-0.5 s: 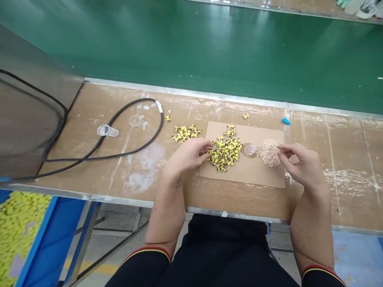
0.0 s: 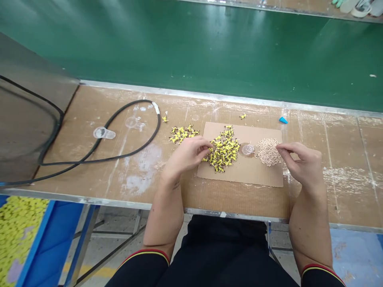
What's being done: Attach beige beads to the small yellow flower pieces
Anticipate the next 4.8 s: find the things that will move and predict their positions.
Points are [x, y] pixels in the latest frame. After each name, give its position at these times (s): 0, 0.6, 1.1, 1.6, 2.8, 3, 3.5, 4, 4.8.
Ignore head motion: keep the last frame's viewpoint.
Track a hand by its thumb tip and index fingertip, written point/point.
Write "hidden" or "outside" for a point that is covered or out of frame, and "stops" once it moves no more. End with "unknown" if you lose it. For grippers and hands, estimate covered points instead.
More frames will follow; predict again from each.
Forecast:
small yellow and brown flower piece: [212, 147] hidden hidden hidden [231, 150] [232, 151] [248, 165] [249, 168] [247, 169]
tiny beige bead: hidden [265, 168] [251, 174] [248, 165] [253, 150] [253, 149] [255, 163] [251, 163] hidden
left hand: [207, 150]/[212, 151] [244, 165]/[247, 168] [253, 171]/[249, 178] [252, 162]/[243, 170] [230, 148]/[226, 148] [233, 147]/[228, 147] [251, 164]/[245, 162] [252, 167]/[246, 163] [252, 167]/[236, 159]
right hand: [279, 149]/[275, 150] [262, 169]/[265, 169] [250, 175]/[251, 176] [251, 165]/[247, 168] [255, 150]/[253, 152] [255, 150]/[254, 153] [258, 163]/[256, 165] [254, 165]/[251, 166] [250, 167]/[245, 167]

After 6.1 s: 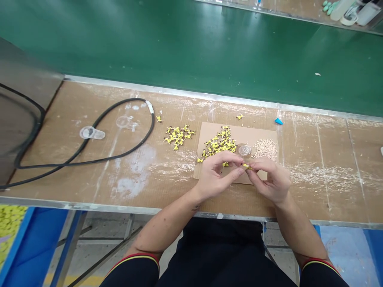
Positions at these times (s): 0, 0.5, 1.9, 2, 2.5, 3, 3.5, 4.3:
small yellow and brown flower piece: [245, 166] [187, 132] hidden hidden hidden hidden hidden hidden
left hand: [245, 171]/[243, 167] [184, 133]/[189, 134] [204, 158]/[207, 160] [205, 157]/[209, 159] [205, 144]/[215, 145] [206, 144]/[214, 147] [206, 145]/[214, 147] [205, 140]/[212, 131]
right hand: [247, 170]/[248, 169] [258, 162]/[263, 157] [259, 161]/[259, 164] [260, 161]/[260, 164] [256, 156]/[252, 157] [261, 156]/[257, 159] [259, 157]/[255, 156] [260, 150]/[256, 154]

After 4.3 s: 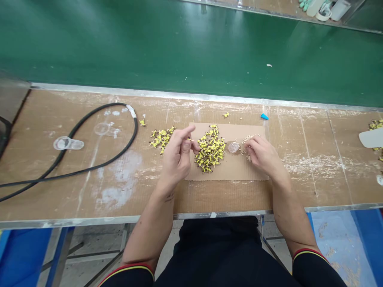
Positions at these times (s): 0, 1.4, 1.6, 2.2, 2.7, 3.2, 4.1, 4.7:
small yellow and brown flower piece: hidden hidden hidden hidden [217, 150] [231, 163] [229, 161] [232, 169]
tiny beige bead: hidden [230, 168] [232, 166] [239, 148] [239, 148] [239, 163] [244, 162] [238, 164]
left hand: [190, 141]/[197, 131] [232, 167]/[224, 175] [233, 164]/[228, 172] [213, 147]/[210, 147] [221, 151]/[216, 149] [234, 165]/[230, 158] [231, 164]/[228, 162] [233, 166]/[233, 161]
right hand: [249, 147]/[245, 151] [233, 169]/[229, 173] [236, 165]/[233, 168] [241, 147]/[240, 151] [241, 148]/[239, 150] [240, 164]/[238, 166] [245, 163]/[245, 165] [239, 164]/[239, 167]

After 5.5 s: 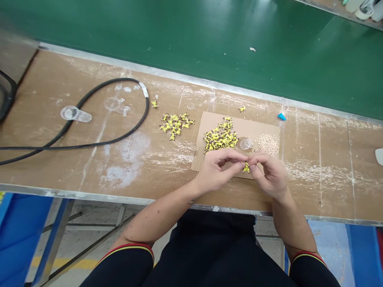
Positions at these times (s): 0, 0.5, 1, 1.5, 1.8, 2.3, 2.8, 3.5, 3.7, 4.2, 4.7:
small yellow and brown flower piece: [246, 167] [248, 168] [248, 168] [247, 169] [247, 170] [247, 172] [246, 168] [236, 153] [190, 122] hidden hidden
left hand: [246, 165]/[248, 164] [245, 166]/[250, 168] [245, 167]/[248, 164] [246, 169]/[253, 167] [245, 170]/[255, 165] [245, 171]/[254, 167] [243, 167]/[247, 164] [231, 156]/[234, 157] [187, 122]/[187, 122] [194, 128]/[196, 124] [203, 143]/[208, 144]
right hand: [249, 165]/[248, 170] [250, 166]/[250, 171] [248, 165]/[250, 170] [247, 167]/[249, 173] [246, 168]/[248, 175] [244, 171]/[247, 175] [251, 175]/[249, 169] [252, 169]/[254, 166] [273, 152]/[274, 152] [274, 147]/[273, 144] [258, 154]/[255, 156]

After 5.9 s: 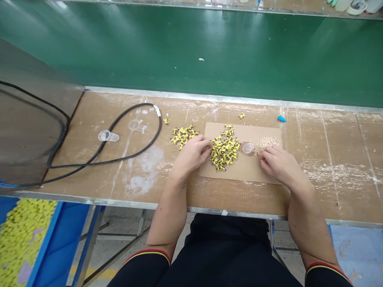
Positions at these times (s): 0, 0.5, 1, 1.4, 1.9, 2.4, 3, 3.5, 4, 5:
small yellow and brown flower piece: hidden [211, 143] [235, 162] [236, 162] [237, 161] [238, 161] [239, 155] [243, 163] [247, 166] [246, 166]
tiny beige bead: hidden hidden [263, 159] [247, 173] [247, 175] [254, 149] [252, 149] [256, 161] [250, 166] hidden
left hand: [208, 149]/[211, 152] [207, 143]/[211, 144] [233, 161]/[236, 164] [248, 174]/[246, 177] [248, 176]/[245, 181] [234, 158]/[241, 161] [235, 156]/[238, 154] [244, 163]/[245, 161] [247, 168]/[244, 159] [244, 168]/[244, 159]
right hand: [262, 157]/[264, 164] [271, 154]/[271, 159] [265, 160]/[264, 162] [251, 173]/[253, 172] [248, 173]/[246, 177] [256, 149]/[254, 152] [254, 149]/[253, 153] [255, 160]/[256, 163] [251, 167]/[250, 171] [248, 167]/[249, 172]

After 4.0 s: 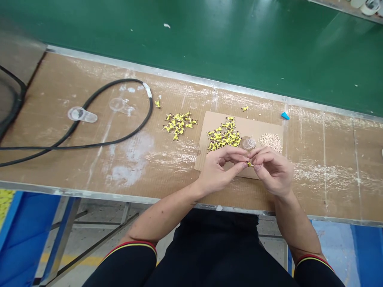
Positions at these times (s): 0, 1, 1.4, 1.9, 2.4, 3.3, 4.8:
small yellow and brown flower piece: [250, 163] [248, 164] [244, 161] [239, 158] [180, 120] hidden hidden
small yellow and brown flower piece: hidden hidden hidden hidden hidden [213, 142] [236, 154]
left hand: [250, 166]/[247, 156] [246, 166]/[248, 156] [244, 167]/[252, 163] [235, 157]/[240, 149] [177, 121]/[179, 116] [207, 145]/[215, 145] [233, 155]/[238, 163]
right hand: [253, 164]/[253, 169] [250, 164]/[252, 170] [248, 166]/[249, 171] [265, 161]/[265, 154] [284, 147]/[281, 148] [262, 161]/[262, 167] [267, 158]/[266, 160]

